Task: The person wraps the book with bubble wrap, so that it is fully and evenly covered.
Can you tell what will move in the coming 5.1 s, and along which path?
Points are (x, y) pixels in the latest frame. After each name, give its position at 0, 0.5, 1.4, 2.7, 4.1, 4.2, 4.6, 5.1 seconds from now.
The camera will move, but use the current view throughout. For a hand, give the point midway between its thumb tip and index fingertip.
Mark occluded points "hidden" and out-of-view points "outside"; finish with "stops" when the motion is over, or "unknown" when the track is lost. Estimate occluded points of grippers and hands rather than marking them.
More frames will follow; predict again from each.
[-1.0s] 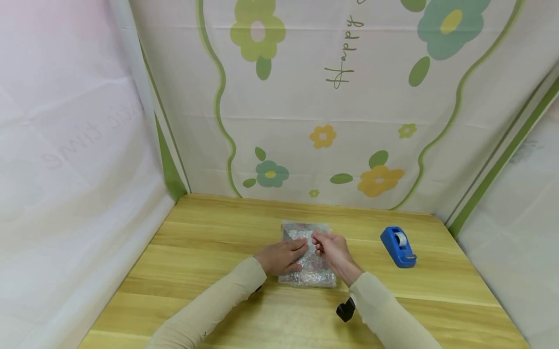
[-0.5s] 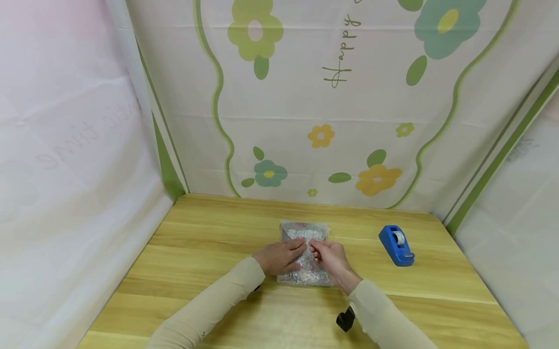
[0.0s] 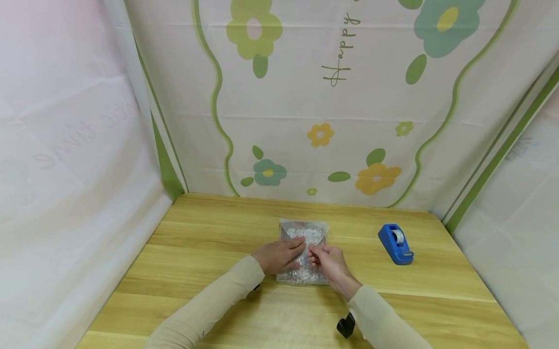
right hand: (309, 250) (306, 256) (307, 260) (307, 263) (317, 271) (318, 271) (317, 247) (311, 239)

